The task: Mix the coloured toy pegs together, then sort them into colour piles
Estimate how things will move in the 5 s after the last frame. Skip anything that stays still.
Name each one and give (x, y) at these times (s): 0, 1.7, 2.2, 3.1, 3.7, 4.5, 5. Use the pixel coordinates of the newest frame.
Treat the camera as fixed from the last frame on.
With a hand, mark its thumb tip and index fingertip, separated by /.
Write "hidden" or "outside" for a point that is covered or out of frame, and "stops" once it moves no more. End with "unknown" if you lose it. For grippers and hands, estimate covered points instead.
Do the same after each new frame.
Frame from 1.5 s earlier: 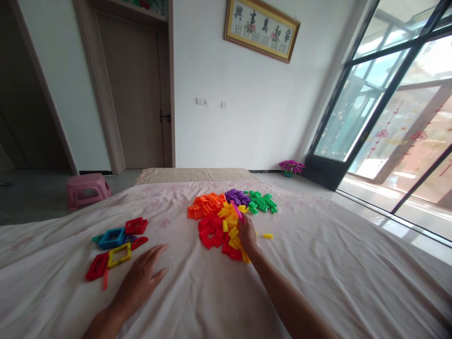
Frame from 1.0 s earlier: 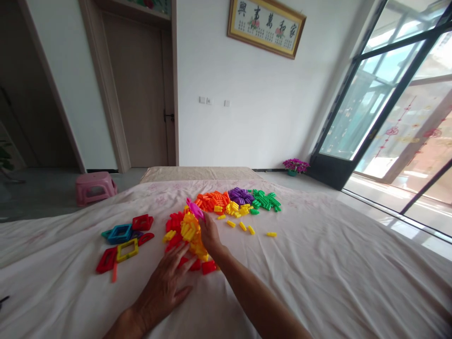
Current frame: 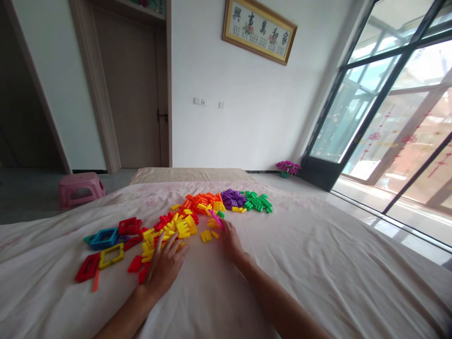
pink paw-shaped toy plate: (216, 219) (249, 194) (220, 202) (271, 206) (240, 198) (235, 189) (205, 199)
pile of coloured toy pegs: (191, 222) (201, 219) (194, 225) (188, 226) (190, 225) (190, 224) (185, 226)
right hand: (221, 228)/(218, 219) (252, 198)/(250, 194) (225, 208)/(222, 202) (275, 208)/(274, 205) (246, 205)/(245, 201) (240, 193)/(237, 189) (210, 203)/(207, 197)

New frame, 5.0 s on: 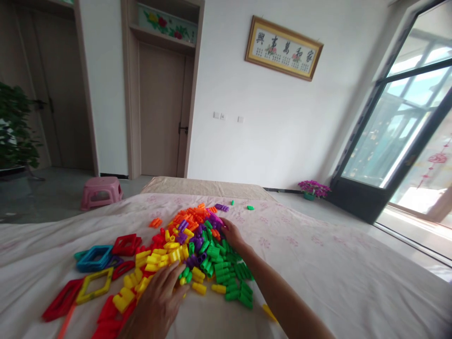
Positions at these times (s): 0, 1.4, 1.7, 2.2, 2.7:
pink paw-shaped toy plate: (216, 221) (240, 206) (225, 207) (208, 212) (183, 225)
pile of coloured toy pegs: (187, 256) (184, 256) (186, 260) (185, 262) (167, 265)
left hand: (180, 297)/(191, 285) (171, 285)/(174, 283) (172, 288)/(175, 283) (172, 285)/(175, 283) (149, 273)/(155, 272)
right hand: (221, 227)/(218, 219) (245, 211)/(242, 205) (235, 208)/(231, 204) (214, 216)/(210, 211) (193, 234)/(189, 225)

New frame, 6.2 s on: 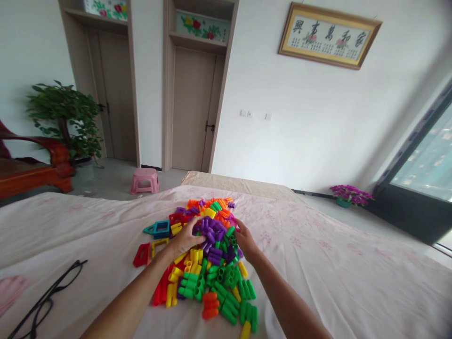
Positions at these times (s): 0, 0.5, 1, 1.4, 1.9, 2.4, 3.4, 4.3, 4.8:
pink paw-shaped toy plate: (234, 224) (240, 221) (239, 238) (234, 233) (230, 216) (256, 242) (245, 197) (221, 209) (211, 194)
left hand: (205, 238)/(206, 217) (176, 275)/(175, 240) (182, 276)/(187, 246) (208, 246)/(207, 226) (204, 238)/(211, 222) outside/(244, 302) (150, 228)/(153, 227) stops
right hand: (231, 231)/(227, 220) (249, 232)/(248, 218) (244, 250)/(242, 237) (233, 246)/(229, 234) (238, 227)/(238, 212) (264, 253)/(262, 239) (250, 204)/(250, 197) (228, 214)/(226, 214) (221, 197)/(216, 195)

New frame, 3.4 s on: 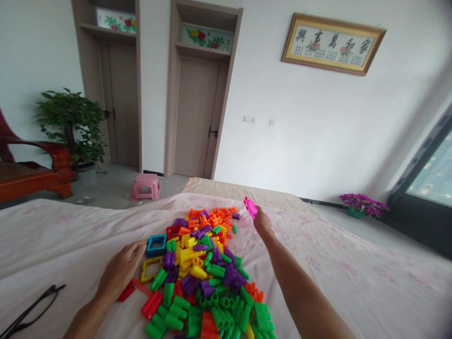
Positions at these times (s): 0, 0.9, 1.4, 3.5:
pink paw-shaped toy plate: (251, 207) (225, 222) (213, 204) (238, 238)
pile of coloured toy pegs: (203, 271) (204, 274) (202, 278) (216, 287)
left hand: (142, 245)/(146, 242) (144, 248)/(147, 241) (143, 247)/(146, 240) (214, 277)/(205, 238)
right hand: (257, 216)/(257, 207) (233, 228)/(230, 228) (224, 208)/(219, 205) (244, 251)/(235, 239)

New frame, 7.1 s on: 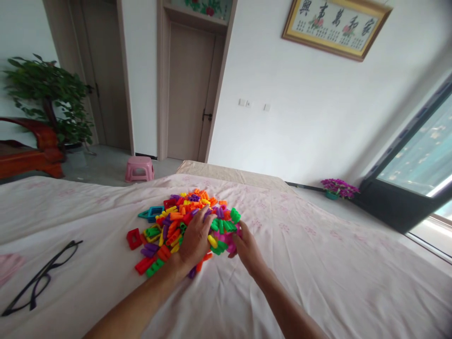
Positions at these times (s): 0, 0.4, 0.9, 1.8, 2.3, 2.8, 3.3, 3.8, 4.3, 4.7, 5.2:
pink paw-shaped toy plate: (228, 239) (217, 204) (223, 187) (215, 194) (211, 202) (215, 196) (246, 206) (232, 222) (228, 204) (237, 206) (268, 250)
pile of coloured toy pegs: (191, 228) (192, 237) (194, 232) (194, 231) (195, 232) (199, 229) (202, 235) stops
left hand: (210, 229)/(217, 216) (173, 217)/(181, 205) (180, 228)/(178, 210) (183, 232)/(179, 209) (189, 231)/(185, 210) (197, 223)/(194, 208) (179, 247)/(182, 223) (194, 253)/(199, 225) (209, 218)/(205, 200) (204, 231)/(201, 208) (196, 317)/(211, 277)
right hand: (232, 232)/(230, 221) (227, 212)/(226, 198) (228, 191)/(229, 185) (223, 200)/(221, 194) (216, 207)/(212, 200) (225, 205)/(221, 195) (254, 213)/(253, 202) (235, 230)/(230, 221) (236, 211)/(232, 200) (249, 214)/(247, 202) (277, 257)/(276, 246)

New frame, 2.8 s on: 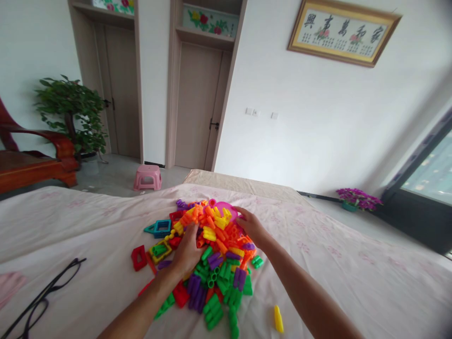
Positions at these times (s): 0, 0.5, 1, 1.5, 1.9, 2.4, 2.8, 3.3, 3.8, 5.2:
pink paw-shaped toy plate: (225, 211) (259, 222) (245, 241) (240, 220) (250, 223) (288, 278) (269, 282) (242, 230) (264, 246) (264, 234)
pile of coloured toy pegs: (208, 250) (213, 258) (213, 261) (214, 257) (214, 261) (213, 260) (213, 260) (207, 247) (203, 252) (198, 248)
left hand: (207, 242)/(203, 224) (187, 272)/(191, 243) (203, 280)/(208, 246) (219, 237)/(215, 216) (215, 253)/(211, 226) outside/(224, 316) (229, 296)/(245, 271) (221, 243)/(223, 226) (221, 285)/(236, 266) (242, 276)/(247, 270)
right hand: (238, 222)/(232, 210) (269, 231)/(267, 218) (248, 250)/(241, 239) (249, 229)/(244, 215) (265, 233)/(262, 219) (301, 289)/(297, 273) (265, 285)/(259, 269) (250, 244)/(248, 227) (273, 257)/(274, 242) (269, 246)/(274, 236)

